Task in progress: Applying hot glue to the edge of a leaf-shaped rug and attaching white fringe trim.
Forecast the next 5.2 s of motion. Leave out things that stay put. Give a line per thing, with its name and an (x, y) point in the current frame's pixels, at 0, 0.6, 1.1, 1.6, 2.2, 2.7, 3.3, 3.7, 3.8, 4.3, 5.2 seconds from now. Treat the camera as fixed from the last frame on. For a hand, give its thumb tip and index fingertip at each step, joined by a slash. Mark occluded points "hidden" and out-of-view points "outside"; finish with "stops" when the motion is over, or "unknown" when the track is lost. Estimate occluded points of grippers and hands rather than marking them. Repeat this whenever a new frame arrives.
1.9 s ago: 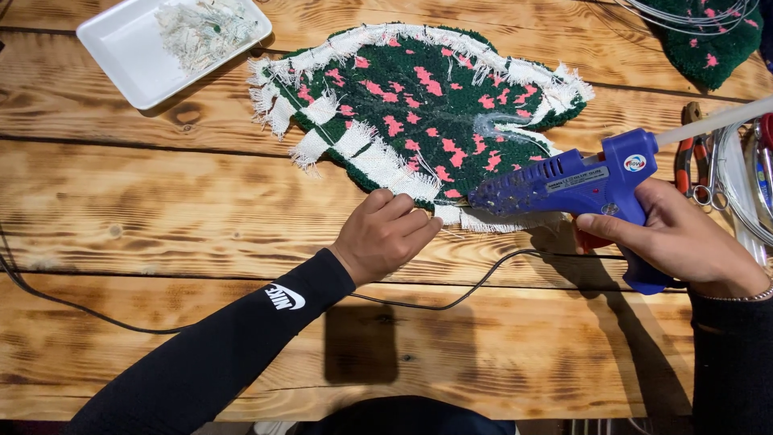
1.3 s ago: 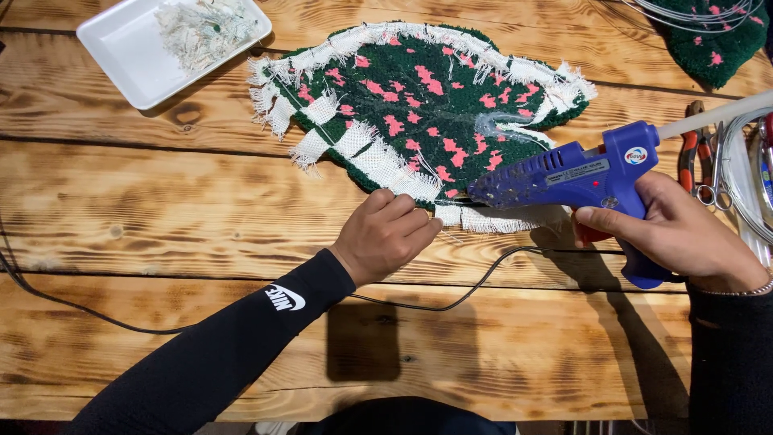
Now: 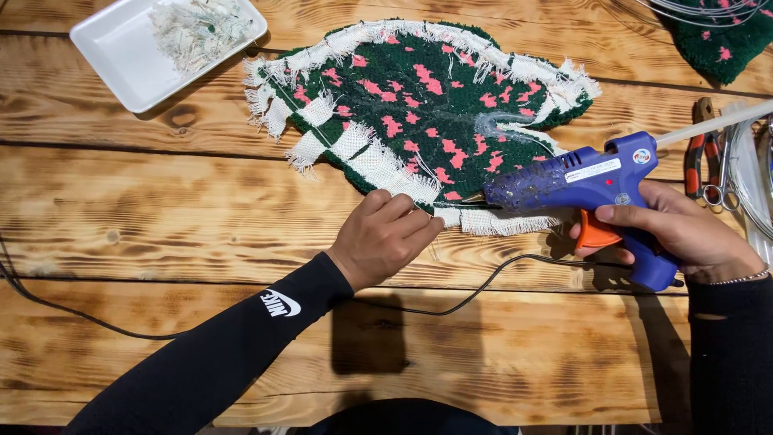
blue hot glue gun: (598, 180) (587, 178) (610, 163) stops
left hand: (423, 233)/(440, 219) (441, 206)/(439, 201) (446, 191)/(437, 189) (444, 187)/(438, 184) (430, 171)/(428, 155) (417, 183)/(414, 175) (430, 224)/(438, 200) (430, 228)/(441, 196) (430, 228)/(442, 196) (428, 225)/(436, 184) (408, 228)/(428, 200)
right hand: (600, 215)/(589, 206) (601, 211)/(615, 204) (523, 185)/(526, 160) (450, 202)/(452, 170) (448, 201)/(456, 167) (444, 200)/(456, 163) (452, 204)/(454, 170) (455, 208)/(452, 171) (453, 208)/(453, 173) (455, 207)/(452, 171) (445, 198)/(454, 163)

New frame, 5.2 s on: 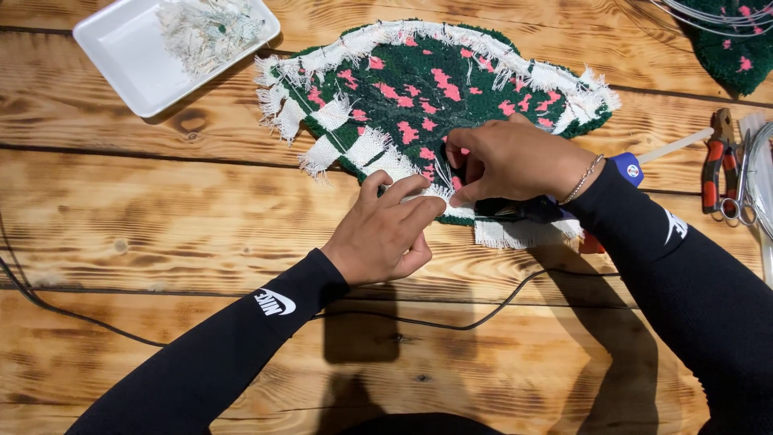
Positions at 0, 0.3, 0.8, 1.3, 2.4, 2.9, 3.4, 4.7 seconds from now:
green and pink leaf-shaped rug with white fringe: (440, 122) (443, 122) (443, 124) (441, 123) (442, 124) (446, 122) (446, 122) (441, 143)
left hand: (417, 234)/(438, 206) (418, 230)/(436, 201) (408, 219)/(422, 189) (395, 207)/(409, 178) (402, 211)/(414, 186) (415, 228)/(432, 201) (421, 238)/(445, 204) (425, 247)/(461, 207)
right hand: (455, 204)/(463, 169) (453, 210)/(460, 169) (448, 210)/(464, 171) (440, 204)/(460, 164) (429, 208)/(459, 164) (461, 212)/(469, 171) (464, 215)/(472, 177) (518, 140)/(519, 157)

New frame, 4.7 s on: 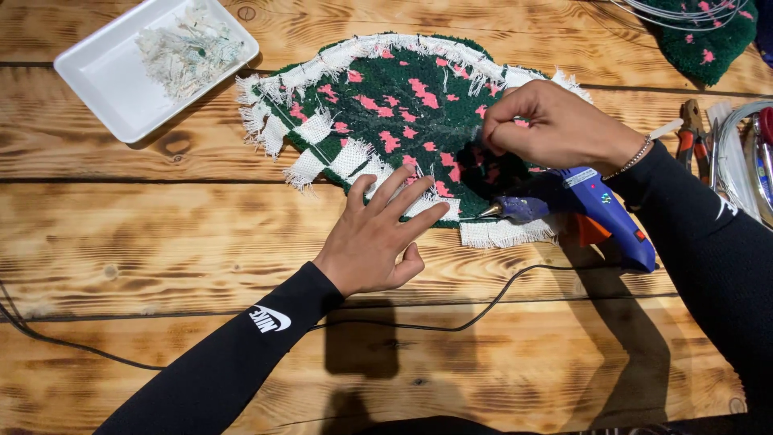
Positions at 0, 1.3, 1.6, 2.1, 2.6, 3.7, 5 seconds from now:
blue hot glue gun: (585, 193) (585, 193) (585, 193) (564, 199) (580, 190) (548, 191) (560, 203)
green and pink leaf-shaped rug with white fringe: (422, 132) (422, 132) (422, 132) (412, 145) (430, 142) stops
left hand: (411, 246)/(443, 204) (381, 145)/(360, 142) (391, 163)/(358, 128) (410, 157)/(355, 118) (416, 165)/(369, 90) (423, 246)/(423, 242) (426, 249)/(424, 245)
right hand: (495, 136)/(497, 152) (457, 114)/(458, 118) (561, 117)/(561, 114) (579, 211)/(574, 212) (590, 204)/(573, 206) (560, 210)/(567, 215) (574, 226)/(575, 208)

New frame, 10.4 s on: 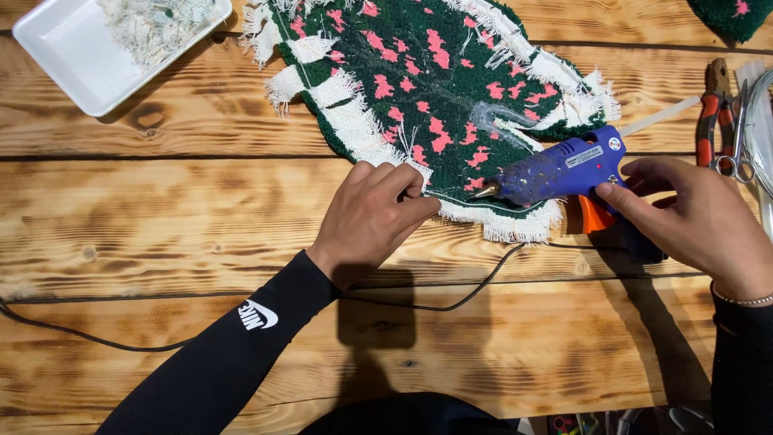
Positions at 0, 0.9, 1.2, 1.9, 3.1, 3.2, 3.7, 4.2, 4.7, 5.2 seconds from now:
blue hot glue gun: (581, 167) (533, 169) stops
left hand: (428, 217)/(433, 213) (440, 199)/(439, 191) (449, 181)/(441, 180) (445, 181)/(439, 177) (375, 149)/(366, 151) stops
right hand: (605, 189)/(624, 180) (484, 251)/(488, 236) (473, 195)/(479, 167) (442, 190)/(457, 148) (449, 199)/(452, 157) (448, 198)/(453, 156) (453, 198)/(454, 156) (453, 197)/(454, 160) (458, 200)/(453, 160) (451, 195)/(455, 160)

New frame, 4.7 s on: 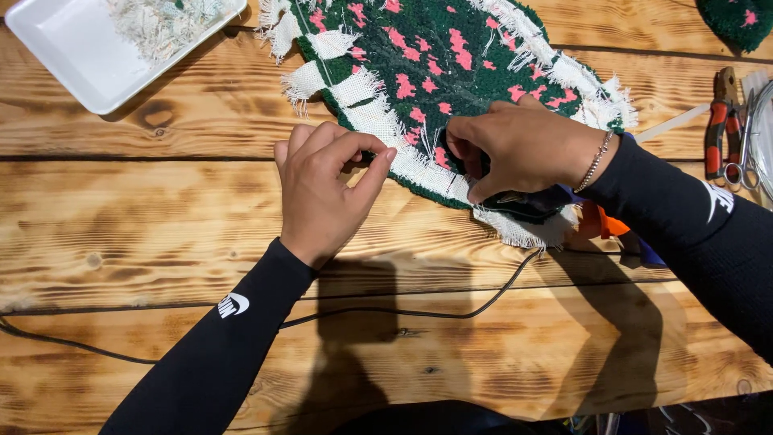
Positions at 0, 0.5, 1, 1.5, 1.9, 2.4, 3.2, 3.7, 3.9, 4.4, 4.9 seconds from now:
left hand: (392, 154)/(382, 157) (394, 155)/(383, 158) (395, 156)/(384, 159) (396, 156)/(384, 161) (395, 157)/(384, 160) (395, 157)/(384, 162) (400, 163)/(389, 166) (472, 225)/(466, 207) (483, 233)/(484, 213) (478, 230)/(473, 230) (484, 219)/(480, 213)
right hand: (475, 203)/(470, 162) (468, 199)/(473, 162) (456, 199)/(481, 168) (455, 193)/(476, 167) (455, 194)/(468, 165) (456, 197)/(477, 169) (459, 197)/(469, 171) (621, 97)/(615, 127) (632, 165)/(615, 166) (605, 211)/(599, 215) (608, 161)/(610, 162)

